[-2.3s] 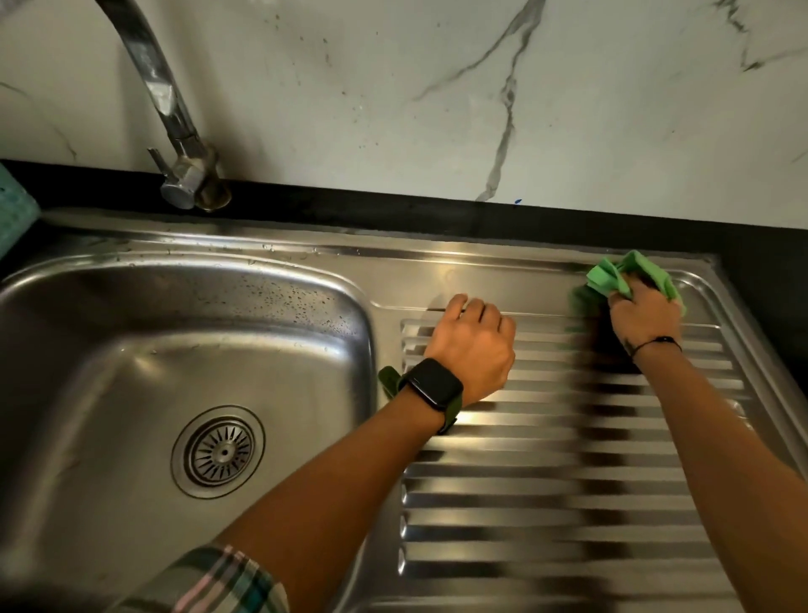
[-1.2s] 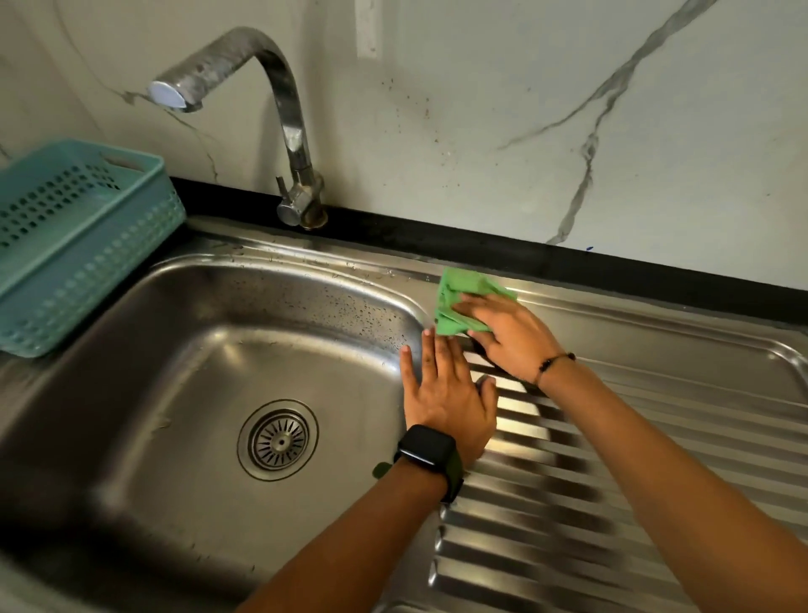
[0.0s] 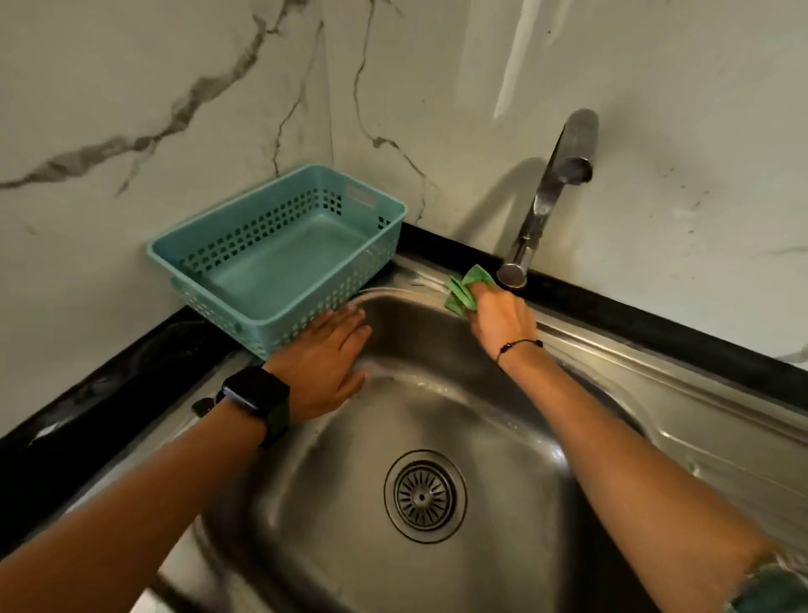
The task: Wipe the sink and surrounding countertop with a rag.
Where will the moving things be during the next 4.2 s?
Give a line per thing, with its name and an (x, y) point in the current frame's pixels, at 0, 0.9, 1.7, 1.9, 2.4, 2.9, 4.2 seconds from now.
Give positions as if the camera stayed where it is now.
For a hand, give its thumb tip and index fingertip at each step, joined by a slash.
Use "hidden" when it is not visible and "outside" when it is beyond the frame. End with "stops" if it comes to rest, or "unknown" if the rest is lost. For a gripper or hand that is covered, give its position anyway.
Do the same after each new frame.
green cleaning rag: (467, 289) (390, 264) (393, 272) (446, 293) (586, 341) (630, 368) outside
left hand: (370, 362)/(372, 311) (347, 394)/(357, 343) (350, 400)/(363, 334) (349, 401)/(359, 337) (347, 397)/(360, 332) (448, 436)/(450, 365) outside
right hand: (474, 307)/(471, 289) (405, 287)/(400, 273) (413, 293)/(406, 282) (462, 314)/(455, 300) (573, 365)/(587, 348) (623, 391)/(627, 377) outside

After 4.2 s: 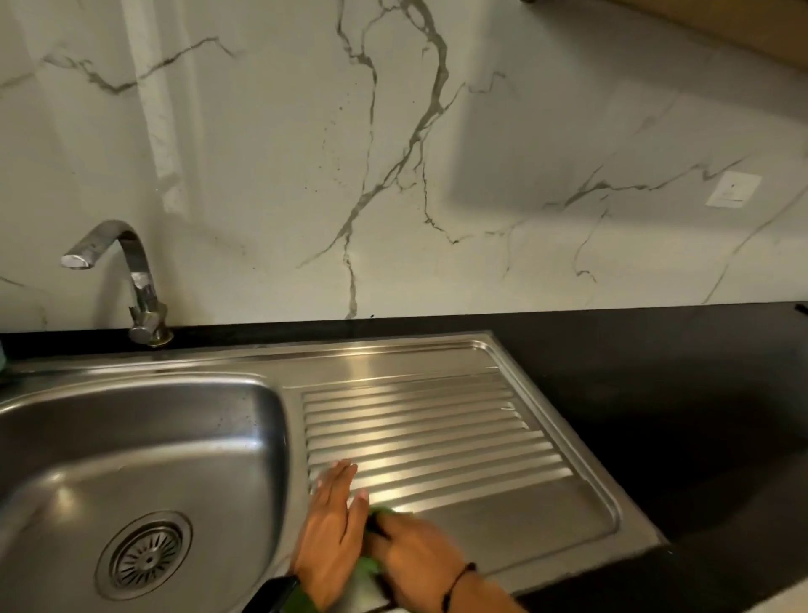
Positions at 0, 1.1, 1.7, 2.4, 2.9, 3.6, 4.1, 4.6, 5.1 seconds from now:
green cleaning rag: (374, 537) (497, 494) (385, 520) (572, 487) (336, 471) (519, 430) (332, 505) (303, 394) (319, 452)
left hand: (359, 489)/(354, 454) (373, 532)/(364, 493) (369, 523)/(365, 483) (380, 531)/(372, 479) (338, 507)/(325, 468) (354, 510)/(336, 490) (321, 505)/(309, 487) (336, 506)/(320, 489) (339, 509)/(324, 496)
right hand: (365, 551)/(347, 517) (499, 516)/(500, 495) (358, 560)/(369, 526) (582, 510)/(587, 490) (333, 506)/(338, 497) (507, 447)/(526, 445) (349, 561)/(329, 538) (310, 394)/(312, 381) (342, 471)/(320, 448)

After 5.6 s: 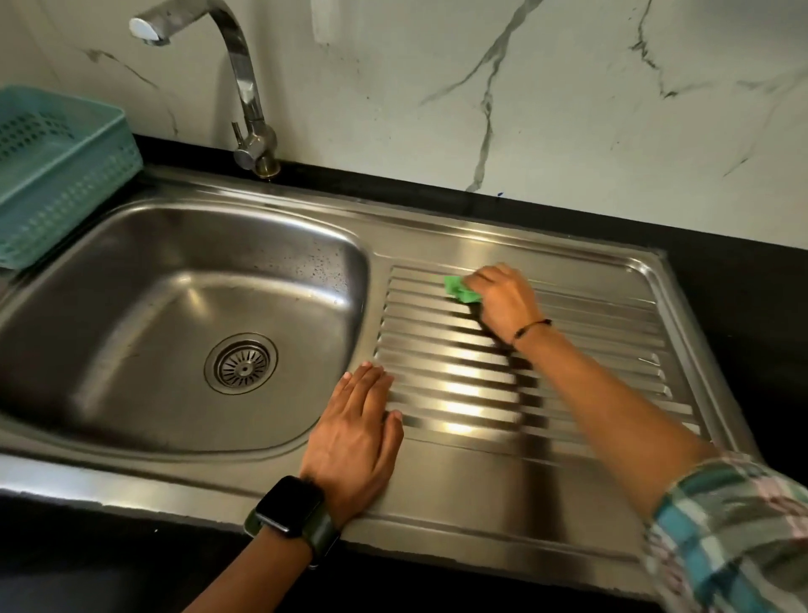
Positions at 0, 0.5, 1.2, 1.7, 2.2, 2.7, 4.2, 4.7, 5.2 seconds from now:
green cleaning rag: (461, 289) (503, 296) (599, 322) (405, 309) (616, 356) (498, 388) (666, 354) (715, 438) (627, 268)
left hand: (394, 408)/(385, 382) (400, 406)/(390, 374) (397, 404)/(390, 370) (406, 403)/(398, 380) (430, 407)/(413, 391) (463, 434)/(460, 350) (572, 478)/(575, 379) stops
right hand: (489, 301)/(470, 288) (520, 313)/(507, 296) (618, 342)/(602, 315) (419, 324)/(411, 300) (641, 386)/(623, 356) (527, 407)/(508, 380) (676, 370)/(679, 345) (713, 456)/(709, 437) (636, 280)/(635, 260)

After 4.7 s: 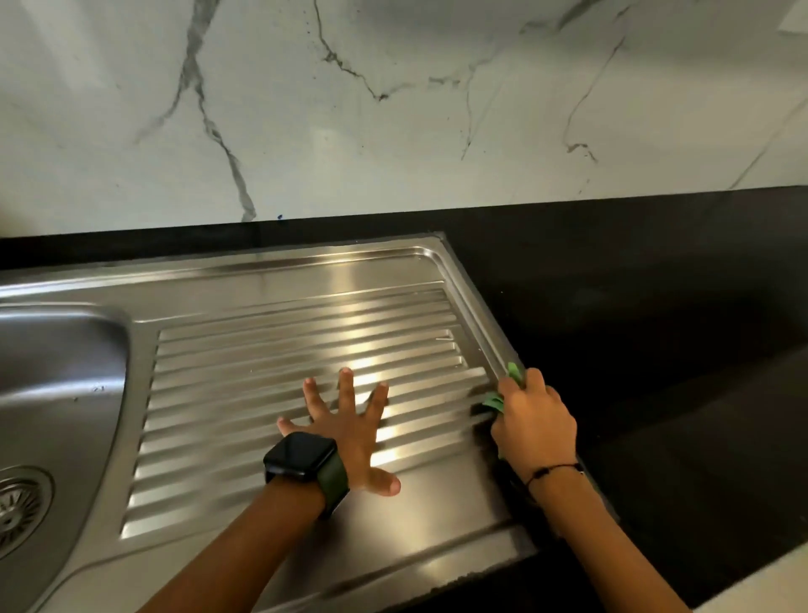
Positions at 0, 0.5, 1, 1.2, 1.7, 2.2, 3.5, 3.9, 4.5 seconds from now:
green cleaning rag: (505, 389) (417, 257) (458, 347) (371, 469) (310, 562) outside outside outside outside
left hand: (396, 485)/(381, 380) (395, 487)/(385, 378) (394, 483)/(382, 382) (381, 491)/(381, 402) (120, 565)/(194, 516) outside outside outside unknown
right hand: (506, 406)/(503, 389) (427, 265)/(422, 248) (472, 362)/(457, 339) (385, 499)/(366, 477) (335, 588)/(297, 570) outside outside outside outside

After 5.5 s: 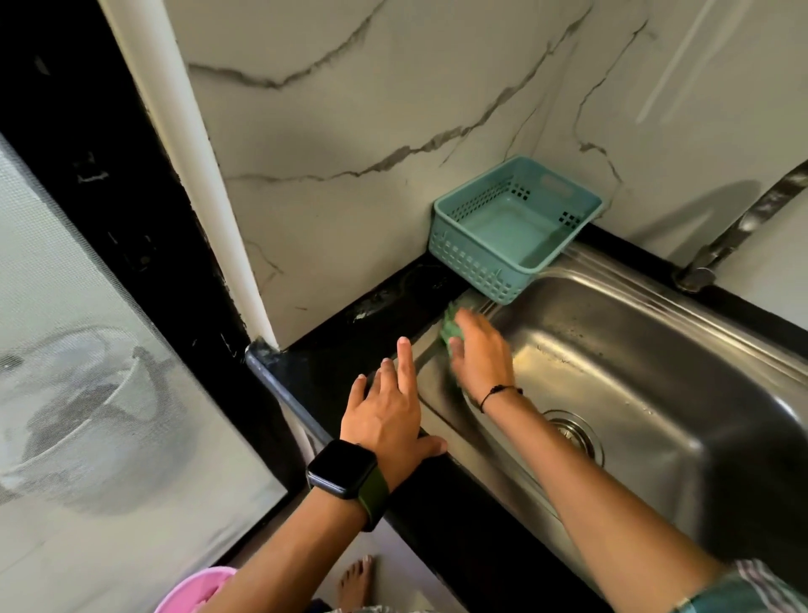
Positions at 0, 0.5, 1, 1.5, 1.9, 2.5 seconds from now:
green cleaning rag: (451, 325) (430, 382) (492, 358) (540, 295) (542, 198) (494, 261)
left hand: (452, 434)/(403, 328) (454, 435)/(407, 330) (451, 384)/(429, 338) (494, 280)/(504, 298) (498, 204)/(500, 199) (485, 225)/(479, 232)
right hand: (458, 336)/(454, 323) (440, 393)/(429, 376) (499, 342)/(493, 336) (564, 280)/(552, 276) (557, 203)/(567, 189) (509, 248)/(506, 242)

